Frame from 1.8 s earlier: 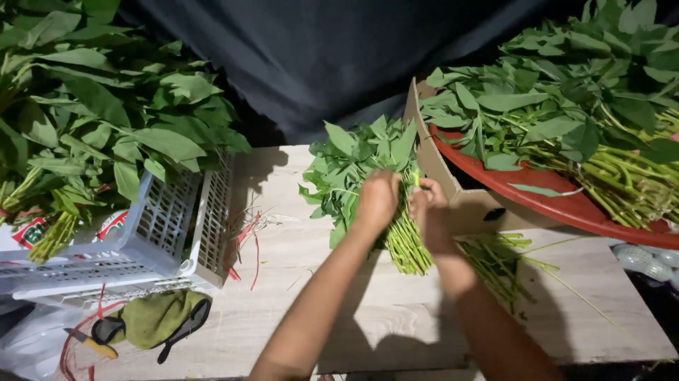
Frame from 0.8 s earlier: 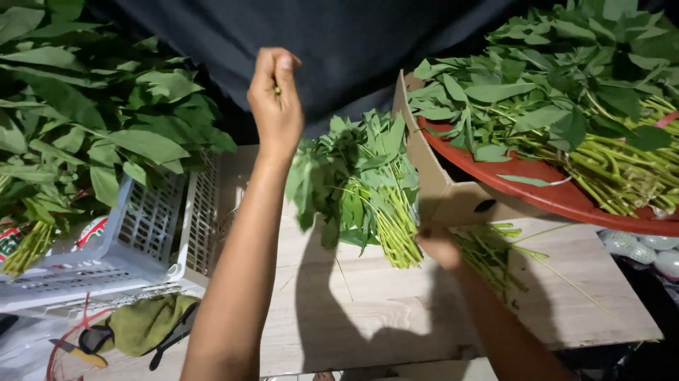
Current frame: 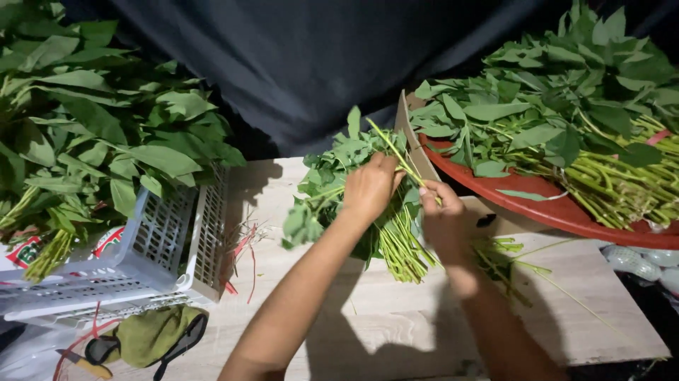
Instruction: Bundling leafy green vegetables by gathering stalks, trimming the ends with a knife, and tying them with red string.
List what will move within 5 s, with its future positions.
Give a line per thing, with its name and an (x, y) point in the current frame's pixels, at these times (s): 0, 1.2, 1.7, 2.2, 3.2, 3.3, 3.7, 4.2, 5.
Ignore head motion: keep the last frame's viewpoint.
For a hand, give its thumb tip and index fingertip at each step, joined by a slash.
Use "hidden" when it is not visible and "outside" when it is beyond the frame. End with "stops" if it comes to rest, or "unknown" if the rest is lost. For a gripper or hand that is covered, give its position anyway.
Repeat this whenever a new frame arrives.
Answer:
small bunch of leafy shoots: (324, 206) (336, 185) (328, 200) (329, 210) (352, 204) (355, 204) (363, 205) (361, 194) (355, 195)
long thin green stalk: (406, 166) (397, 141) (400, 145) (401, 158) (402, 154) (403, 154) (399, 159) (416, 168) hidden
left hand: (400, 176)/(393, 169) (395, 161)/(394, 156) (393, 170)/(399, 155) (402, 181)/(396, 181) (385, 145)/(386, 131) (386, 147)/(386, 133) (382, 145)/(380, 140) (365, 124)/(366, 125) (356, 87)/(364, 96)
right hand: (421, 193)/(420, 184) (415, 166)/(403, 166) (413, 166)/(405, 173) (411, 174)/(404, 180) (417, 179)/(405, 180) (417, 179)/(404, 180) (413, 181)/(401, 183) (430, 197)/(418, 196) (442, 248)/(444, 245)

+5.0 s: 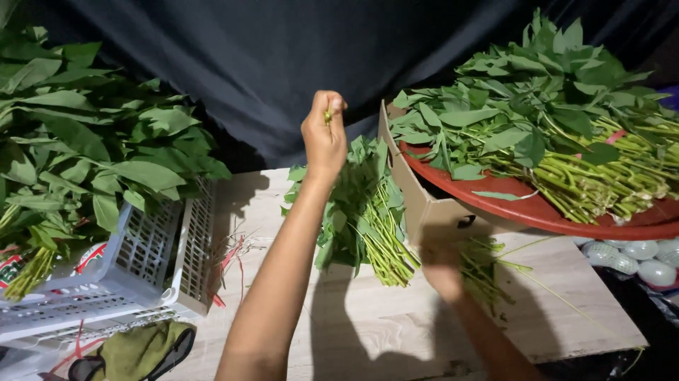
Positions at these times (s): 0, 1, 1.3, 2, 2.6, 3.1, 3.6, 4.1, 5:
small bunch of leafy shoots: (337, 201) (339, 213) (343, 207) (312, 209) (314, 224) (319, 219) (323, 236) (309, 217) (332, 229)
branching leafy stalk: hidden hidden (396, 202) (399, 147) (404, 156) (401, 157) (406, 169) (393, 168) (387, 177)
left hand: (333, 100)/(342, 107) (352, 122)/(356, 136) (367, 128)/(362, 142) (398, 174)/(396, 167) (395, 188)/(394, 174) (393, 190)/(394, 177) (403, 214)/(399, 211) (370, 167)/(384, 151) (375, 176)/(378, 175)
right hand: (428, 251)/(430, 249) (399, 237)/(400, 236) (393, 203)/(393, 207) (408, 160)/(397, 153) (408, 160)/(401, 155) (409, 167)/(403, 162) (405, 179)/(400, 174) (400, 178)/(390, 180) (393, 181)/(387, 180)

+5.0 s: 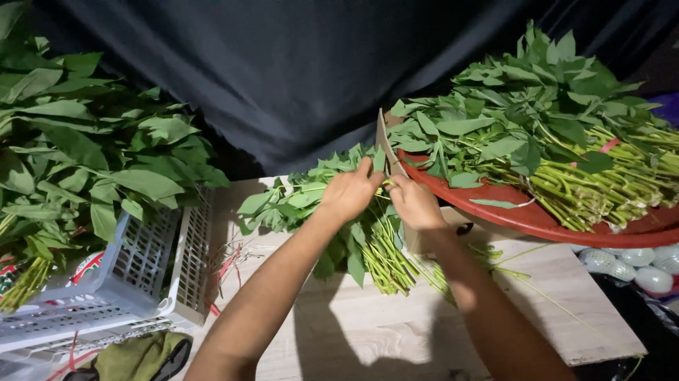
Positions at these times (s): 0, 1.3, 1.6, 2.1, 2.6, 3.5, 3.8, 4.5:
small bunch of leafy shoots: (331, 238) (345, 219) (331, 217) (316, 222) (314, 226) (322, 247) (322, 240) (318, 234)
forked green stalk: hidden hidden hidden (390, 240) (402, 188) (408, 168) (406, 176) (390, 180)
left hand: (374, 185)/(376, 184) (358, 134)/(353, 142) (320, 117)/(328, 133) (283, 121)/(296, 148) (377, 184)/(374, 185) (395, 219)/(391, 218) (389, 197)/(384, 191) (378, 192)/(382, 189)
right hand: (392, 190)/(386, 189) (439, 273)/(437, 273) (420, 263)/(425, 267) (390, 264)/(397, 259) (407, 202)/(403, 193) (403, 185)/(411, 174) (406, 191)/(413, 178) (396, 186)/(394, 179)

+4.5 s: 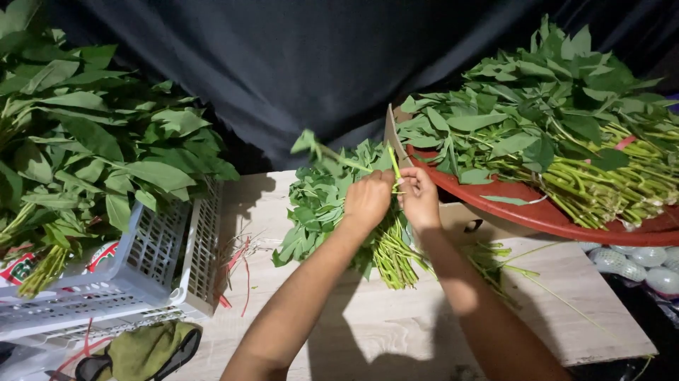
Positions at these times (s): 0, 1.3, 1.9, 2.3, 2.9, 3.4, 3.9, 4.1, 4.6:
small bunch of leafy shoots: (324, 228) (338, 209) (352, 208) (364, 207) (351, 218) (345, 221) (338, 220) (338, 217) (338, 212)
forked green stalk: (397, 175) (459, 273) hidden hidden hidden hidden hidden hidden hidden
left hand: (385, 186)/(389, 184) (334, 114)/(339, 122) (329, 103)/(341, 104) (342, 107)/(354, 104) (345, 120)/(349, 133) (354, 128)/(341, 159) (352, 136)/(337, 163) (352, 137)/(338, 164) (358, 144)/(342, 168)
right hand: (403, 181)/(401, 174) (453, 272)/(453, 266) (464, 275)/(464, 269) (466, 272)/(466, 266) (463, 270)/(465, 270) (396, 227)/(399, 223) (379, 219)/(389, 199) (378, 220)/(388, 200) (375, 232)/(381, 218)

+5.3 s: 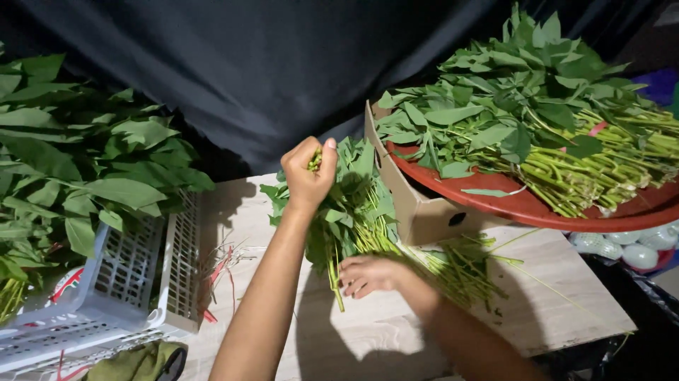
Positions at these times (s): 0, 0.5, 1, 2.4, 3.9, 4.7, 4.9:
small bunch of leafy shoots: (324, 217) (299, 206) (266, 206) (302, 233) (311, 229) stops
thick green stalk: (335, 286) (369, 215) (390, 203) (384, 157) (374, 180) (374, 175) (373, 173)
left hand: (326, 138)/(318, 168) (291, 127)/(285, 157) (230, 120)/(237, 149) (373, 183)/(366, 179) (368, 191)/(372, 178) (366, 176)/(362, 160) (357, 171)/(358, 168)
right hand: (337, 273)/(338, 272) (368, 217)/(362, 212) (391, 203)/(382, 202) (381, 153)/(377, 142) (374, 180)/(371, 167) (372, 166)/(368, 158) (372, 167)/(368, 159)

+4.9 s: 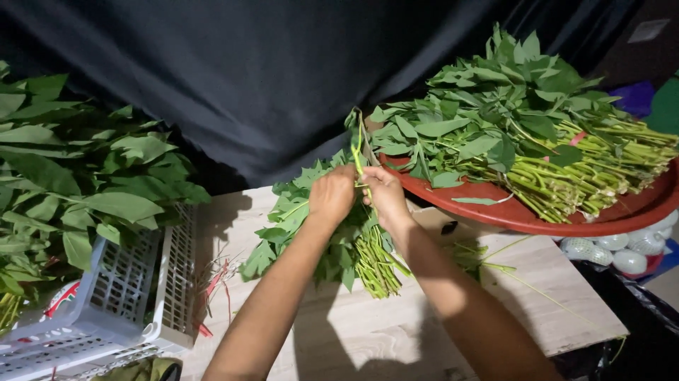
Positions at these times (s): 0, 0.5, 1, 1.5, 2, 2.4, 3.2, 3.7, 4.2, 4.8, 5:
small bunch of leafy shoots: (302, 238) (337, 249) (339, 249) (327, 236) (340, 244) (345, 243) (380, 250) (402, 259) (406, 261) (402, 256) (387, 250)
thick green stalk: (365, 184) (366, 182) (364, 183) (365, 180) (363, 178) (370, 178) (429, 221) (461, 252) hidden hidden hidden
left hand: (350, 182)/(351, 180) (359, 180)/(352, 182) (353, 177)/(351, 147) (353, 165)/(348, 151) (354, 166)/(350, 170) (359, 163)/(356, 166) (424, 172)/(416, 171) (455, 201)/(439, 202) (458, 202)/(445, 205) (455, 200)/(435, 203) (446, 201)/(425, 204)
right hand: (364, 178)/(361, 170) (366, 173)/(361, 164) (367, 174)/(362, 169) (366, 171)/(363, 162) (365, 171)/(361, 154) (371, 167)/(368, 151) (428, 217)/(421, 198) (465, 261)/(463, 249) (469, 263)/(467, 262) (434, 244)/(427, 254) (420, 221)/(391, 242)

